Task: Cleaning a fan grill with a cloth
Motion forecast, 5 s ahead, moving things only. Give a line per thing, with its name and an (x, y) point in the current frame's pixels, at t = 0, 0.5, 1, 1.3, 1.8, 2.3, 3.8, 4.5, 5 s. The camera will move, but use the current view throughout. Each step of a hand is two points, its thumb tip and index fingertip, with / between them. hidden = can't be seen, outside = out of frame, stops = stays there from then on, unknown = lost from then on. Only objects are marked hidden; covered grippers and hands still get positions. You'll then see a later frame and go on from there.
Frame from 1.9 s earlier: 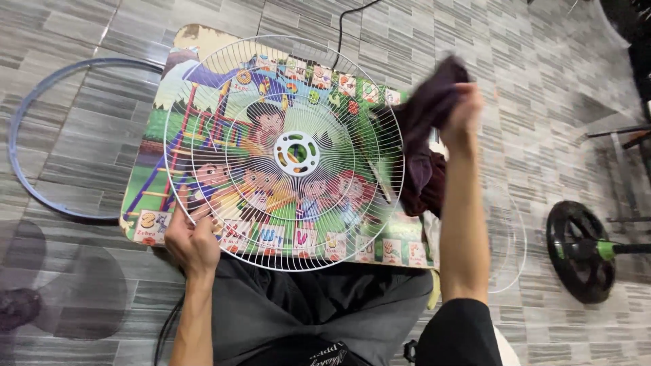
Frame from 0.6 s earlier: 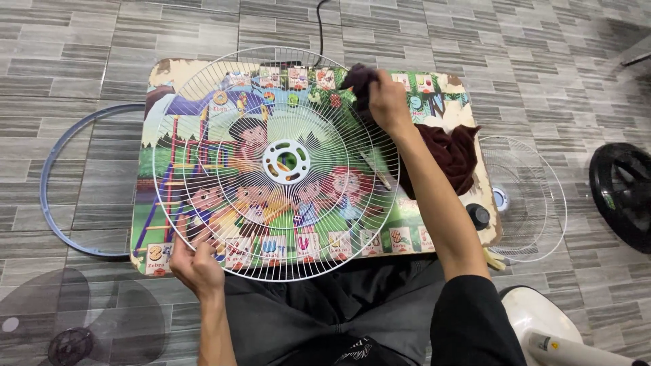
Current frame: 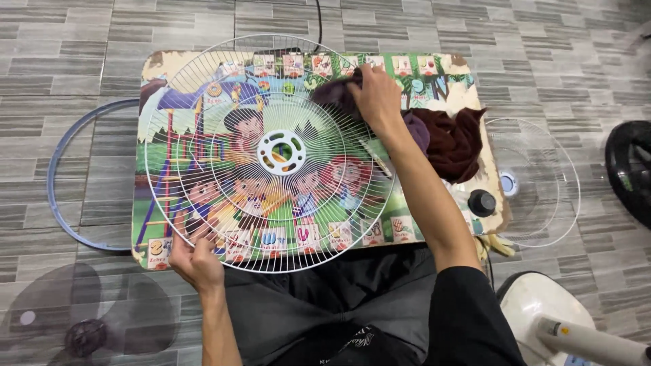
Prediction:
white wire fan grill with open hub: (276, 154) (271, 159) (263, 163) (261, 161) (259, 172) (257, 150) (262, 158) stops
purple cloth: (344, 94) (406, 91) (359, 109) (361, 107) (369, 136) (395, 144) (385, 161) (385, 163) (385, 168)
left hand: (204, 246)/(181, 209) (203, 253)/(181, 217) (201, 248)/(173, 217) (199, 248)/(168, 214) (174, 237)/(160, 207) (169, 155)/(147, 122) (301, 200)/(291, 141) stops
right hand: (352, 86)/(365, 75) (425, 52)/(430, 43) (372, 114)/(357, 110) (376, 109)/(369, 110) (376, 147)/(373, 138) (372, 182)/(368, 178) (388, 207)/(370, 196) (379, 204)/(367, 202) (374, 220)/(364, 202)

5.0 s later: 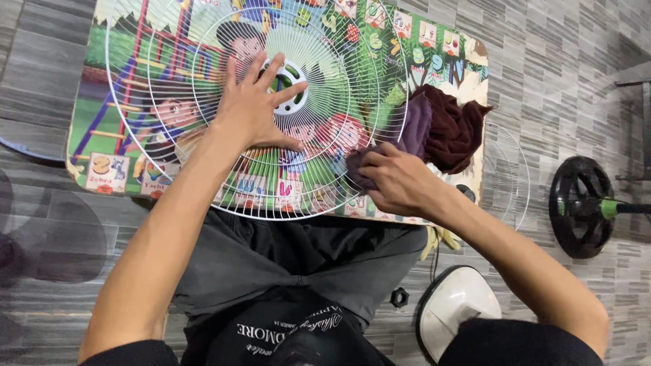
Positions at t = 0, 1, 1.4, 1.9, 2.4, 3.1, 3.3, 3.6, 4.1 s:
purple cloth: (399, 140) (401, 144) (394, 148) (381, 150) (372, 161) (373, 165) (370, 169) (371, 172) (339, 191)
right hand: (373, 190)/(365, 170) (364, 190)/(362, 195) (366, 201)/(363, 189) (342, 181)/(334, 166) (342, 200)/(348, 193) (332, 207)/(339, 201) (329, 213)/(338, 201) (325, 214)/(338, 206) (310, 228)/(296, 199)

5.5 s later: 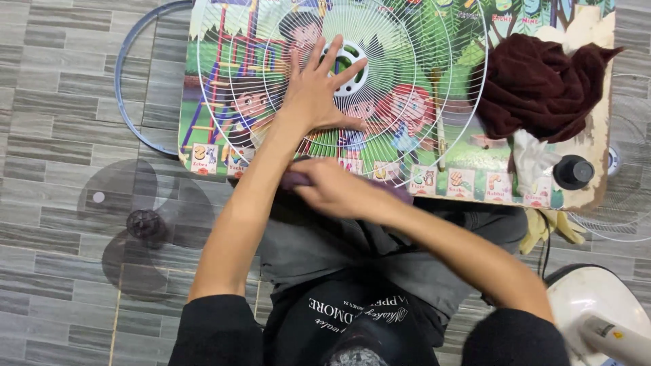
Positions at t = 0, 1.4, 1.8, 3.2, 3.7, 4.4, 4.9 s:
white wire fan grill with open hub: (342, 69) (338, 71) (341, 71) (364, 25) outside (157, 16) (265, 78)
purple cloth: (341, 183) (358, 199) (385, 199) hidden (465, 226) (530, 168) (570, 220)
left hand: (366, 132)/(365, 59) (364, 133)/(362, 61) (369, 130)/(368, 58) (354, 135)/(328, 138) outside/(35, 193) (75, 201)/(112, 206) (170, 190)/(198, 197)
right hand: (302, 190)/(288, 185) (354, 183)/(341, 174) (390, 196)/(386, 190) unknown

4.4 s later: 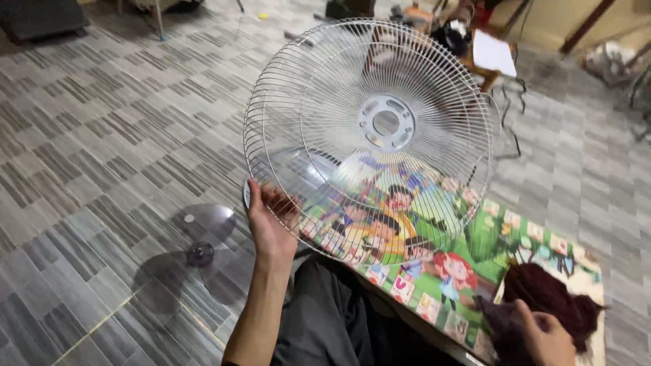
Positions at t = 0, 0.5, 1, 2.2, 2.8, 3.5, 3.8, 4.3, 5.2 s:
white wire fan grill with open hub: (376, 130) (373, 179) (363, 186) (371, 191) stops
purple cloth: (507, 327) outside (492, 332) (393, 211) (392, 214) (392, 190) (395, 192) (398, 194) (409, 188)
left hand: (247, 184)/(266, 198) (267, 214)/(284, 228) (269, 223)/(283, 234) (327, 240)/(314, 246) (330, 237)/(317, 245) (324, 241)/(312, 250) (324, 244)/(311, 253) stops
right hand: (521, 310)/(531, 321) outside/(574, 348) (509, 339)/(534, 299) (376, 230)/(361, 205) (386, 237)/(375, 211) (368, 202)/(365, 189) (370, 205)/(367, 190) (381, 202)/(377, 189) (410, 186)/(404, 179)

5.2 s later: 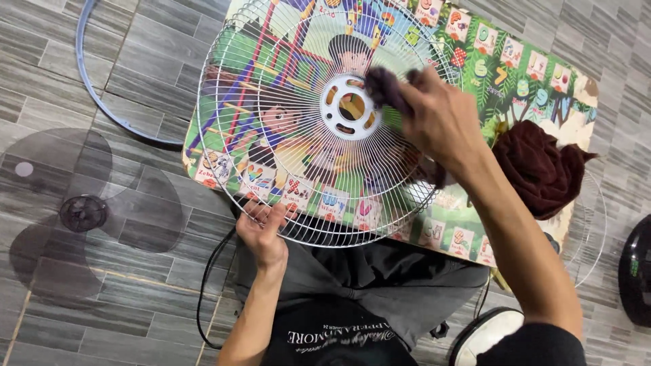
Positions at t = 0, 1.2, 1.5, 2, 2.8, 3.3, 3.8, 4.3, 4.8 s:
purple cloth: (399, 104) (394, 120) (400, 95) (423, 138) (418, 135) (455, 93) (409, 127) (413, 168) (408, 178)
left hand: (280, 208)/(266, 218) (281, 206)/(270, 221) (280, 204)/(270, 218) (275, 205)/(265, 219) (277, 200)/(268, 220) (283, 199)/(271, 218) (285, 197)/(270, 217) (279, 196)/(268, 217) (276, 195)/(266, 218)
right hand: (401, 101)/(391, 88) (390, 128)/(379, 117) (356, 99)/(337, 70) (394, 161)/(377, 143) (380, 146)/(363, 132) (429, 92)/(430, 71) (389, 145)/(377, 127) (356, 166)/(350, 131) (347, 186)/(338, 157)

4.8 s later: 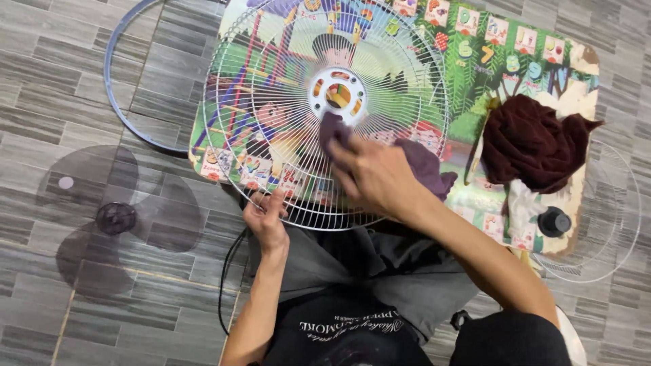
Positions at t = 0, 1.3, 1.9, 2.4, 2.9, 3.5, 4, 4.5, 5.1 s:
white wire fan grill with open hub: (333, 102) (332, 103) (337, 101) (339, 100) (345, 96) (341, 105) (346, 110) (351, 94) (338, 93)
purple cloth: (395, 159) (358, 165) (369, 150) (376, 149) (364, 142) (361, 142) (362, 137) (370, 128) (344, 110)
left hand: (277, 189)/(270, 211) (292, 185)/(279, 209) (297, 185)/(283, 210) (297, 188)/(284, 212) (298, 187)/(287, 207) (297, 193)/(283, 214) (246, 104)/(242, 83) (250, 69)/(247, 40) (236, 73)/(236, 40)
right hand: (336, 170)/(327, 144) (334, 170)/(319, 157) (335, 151)/(326, 136) (325, 143)/(311, 118) (307, 141)/(290, 115) (307, 120)/(302, 97) (275, 124)/(266, 97) (298, 98)/(292, 67) (287, 86)/(281, 60)

